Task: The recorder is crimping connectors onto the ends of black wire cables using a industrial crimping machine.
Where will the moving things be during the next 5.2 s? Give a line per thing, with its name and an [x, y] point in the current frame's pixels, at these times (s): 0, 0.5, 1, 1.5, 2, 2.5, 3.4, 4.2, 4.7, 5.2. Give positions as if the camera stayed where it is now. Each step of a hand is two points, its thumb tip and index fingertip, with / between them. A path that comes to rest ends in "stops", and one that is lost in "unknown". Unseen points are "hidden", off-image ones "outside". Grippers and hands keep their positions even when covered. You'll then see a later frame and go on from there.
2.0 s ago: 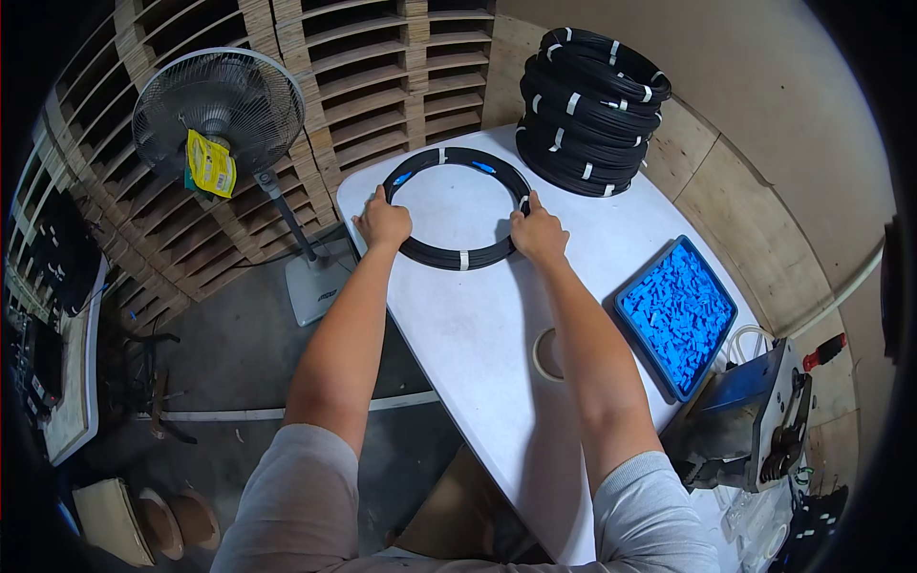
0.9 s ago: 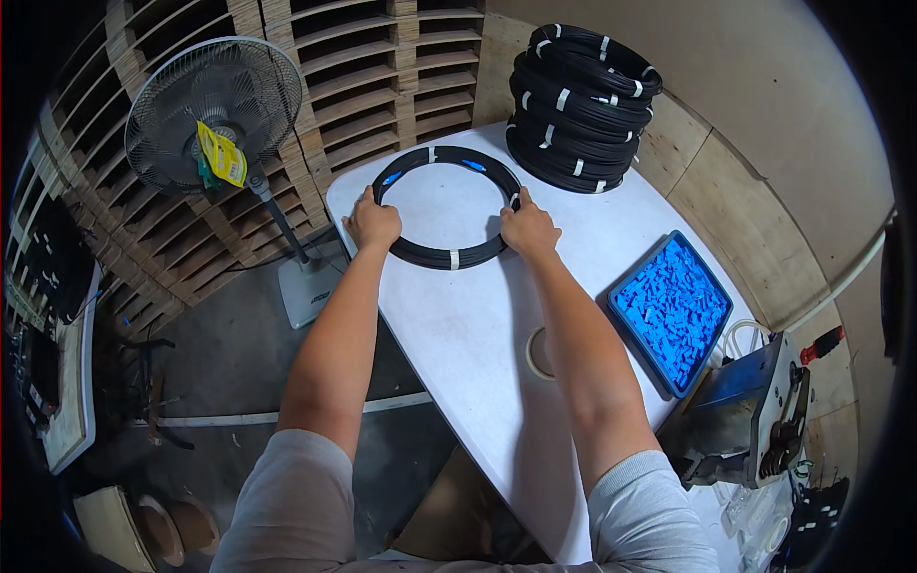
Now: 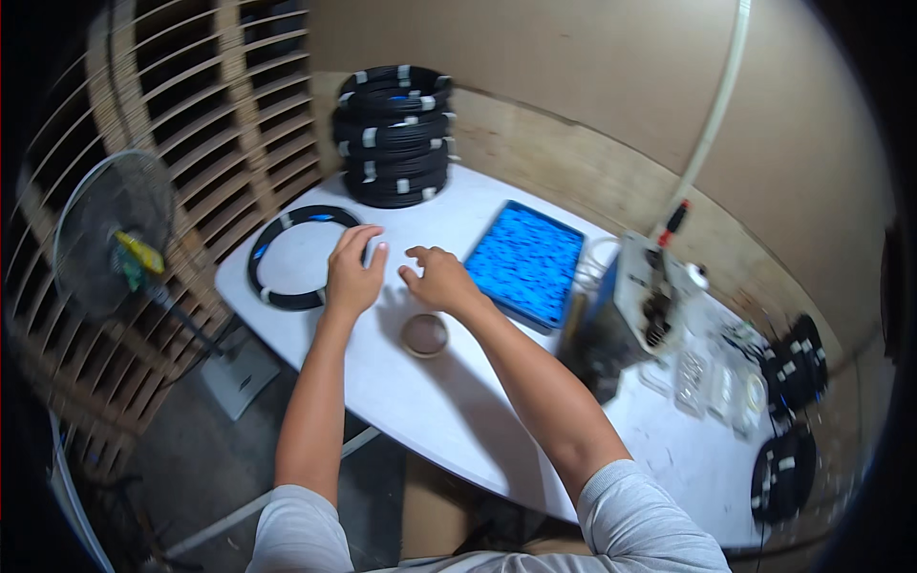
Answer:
thick black cable coil with loose blue connector ends: [787, 473] [787, 473] [795, 476] [775, 468] [772, 459] [774, 458] [772, 462] [773, 462] [736, 416] [712, 406]
left hand: [382, 245]/[378, 230] [800, 389]/[809, 355] [796, 479]/[802, 461] [783, 450]/[791, 411] [769, 435]/[772, 401] [773, 437]/[772, 406] [771, 442]/[772, 409] [760, 455]/[764, 417] [737, 388]/[731, 375] [733, 379]/[731, 353]
right hand: [402, 270]/[408, 256] [770, 389]/[784, 364] [788, 499]/[793, 496] [787, 498]/[784, 507] [787, 500]/[786, 501] [787, 499]/[787, 499] [786, 503]/[782, 504] [793, 502]/[797, 503] [776, 454]/[791, 442] [769, 422]/[790, 399]

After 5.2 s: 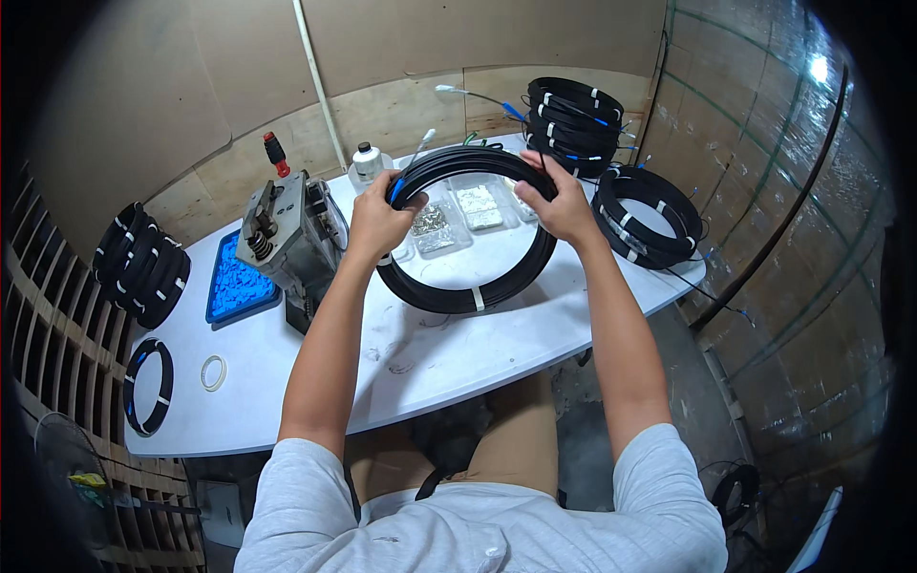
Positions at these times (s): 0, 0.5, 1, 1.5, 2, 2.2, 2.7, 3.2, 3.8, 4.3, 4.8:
thick black cable coil with loose blue connector ends: [466, 229] [478, 229] [474, 230] [479, 230] [464, 230] [467, 222] [484, 219] [485, 223] [488, 229] [484, 243] [496, 241]
left hand: [424, 198]/[404, 183] [439, 193]/[426, 171] [433, 194]/[418, 189] [427, 198]/[417, 185] [401, 208]/[395, 204] [404, 228]/[397, 226] [390, 230]/[402, 225] [422, 246]/[410, 237] [431, 251]/[417, 244] [417, 238]/[408, 237] [418, 236]/[416, 234]
right hand: [513, 191]/[526, 152] [492, 157]/[481, 123] [493, 167]/[491, 150] [545, 221]/[588, 203] [523, 231]/[532, 225] [529, 235]/[541, 227] [544, 247]/[552, 236] [551, 244]/[559, 231] [555, 252]/[562, 236] [555, 238]/[556, 225] [578, 180]/[567, 190]

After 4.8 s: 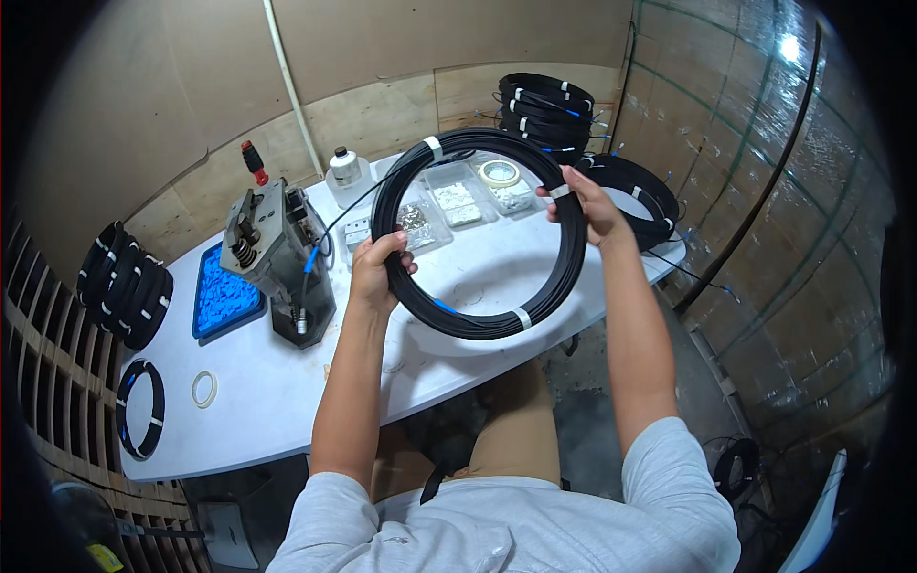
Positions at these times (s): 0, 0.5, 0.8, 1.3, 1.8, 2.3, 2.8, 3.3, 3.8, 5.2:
thick black cable coil with loose blue connector ends: [479, 233] [475, 218] [492, 235] [499, 281] [495, 287] [498, 286] [504, 289] [499, 293] [496, 288] [506, 289]
left hand: [401, 233]/[399, 232] [401, 240]/[408, 240] [376, 247]/[420, 249] [436, 288]/[429, 301] [434, 277]/[418, 276] [436, 273]/[417, 273] [438, 278]/[423, 279] [442, 280]/[427, 280] [433, 272]/[415, 270] [448, 287]/[434, 282]
right hand: [556, 169]/[545, 180] [539, 245]/[558, 219] [561, 227]/[566, 196] [557, 266]/[556, 241] [546, 258]/[557, 252] [544, 254]/[557, 238] [499, 232]/[503, 218] [469, 234]/[464, 223] [553, 289]/[573, 263] [442, 264]/[429, 252]

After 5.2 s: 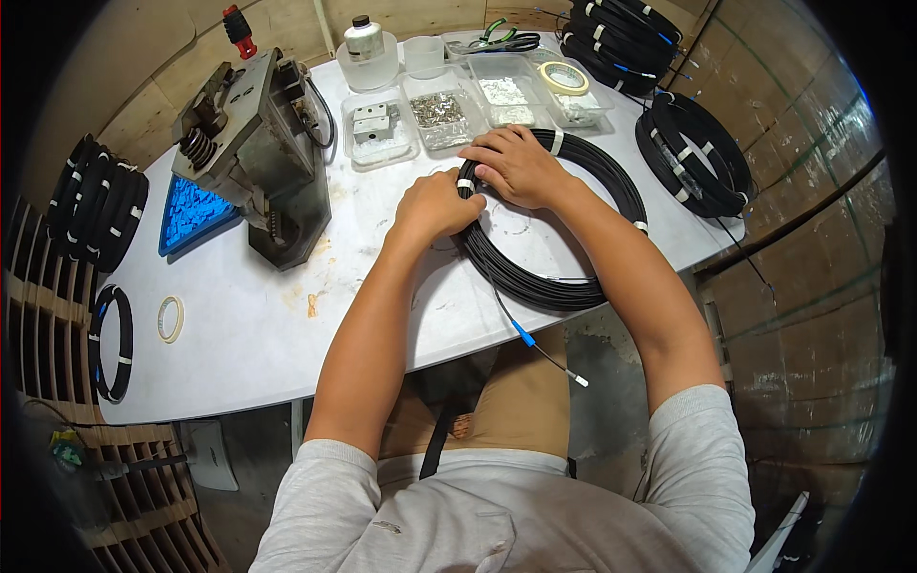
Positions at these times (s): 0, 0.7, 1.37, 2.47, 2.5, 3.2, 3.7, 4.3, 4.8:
thick black cable coil with loose blue connector ends: [552, 219] [546, 219] [547, 218] [549, 215] [547, 214] [551, 219] [548, 217] [563, 231] [522, 225]
left hand: [481, 203]/[461, 194] [473, 199]/[457, 178] [474, 191]/[452, 171] [470, 178]/[450, 171] [469, 178]/[450, 171] [475, 246]/[453, 203] [451, 254]/[442, 263] [429, 214]/[417, 217] [377, 167]/[378, 160]
right hand: [476, 172]/[460, 154] [501, 151]/[495, 130] [580, 249]/[589, 245] [600, 245]/[609, 210] [608, 234]/[619, 200] [487, 165]/[476, 144] [487, 171]/[471, 149] [597, 168]/[600, 162] [605, 207]/[614, 205]

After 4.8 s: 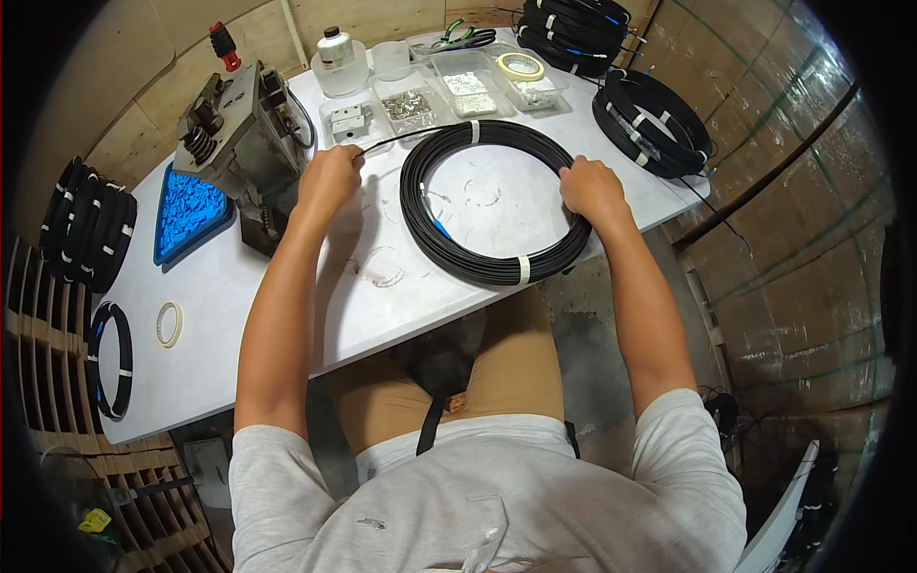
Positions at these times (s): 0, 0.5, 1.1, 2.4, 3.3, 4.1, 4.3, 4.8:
thick black cable coil with loose blue connector ends: [496, 202] [498, 207] [492, 200] [450, 204] stops
left hand: [357, 161]/[358, 155] [349, 167]/[346, 161] [335, 197]/[329, 194] [265, 240]/[267, 230] stops
right hand: [572, 178]/[580, 176] [437, 136]/[445, 126] [352, 194]/[342, 185] [295, 227]/[295, 219] [321, 207]/[321, 200] [319, 205]/[315, 197] [322, 210]/[305, 202] [318, 212]/[303, 208]

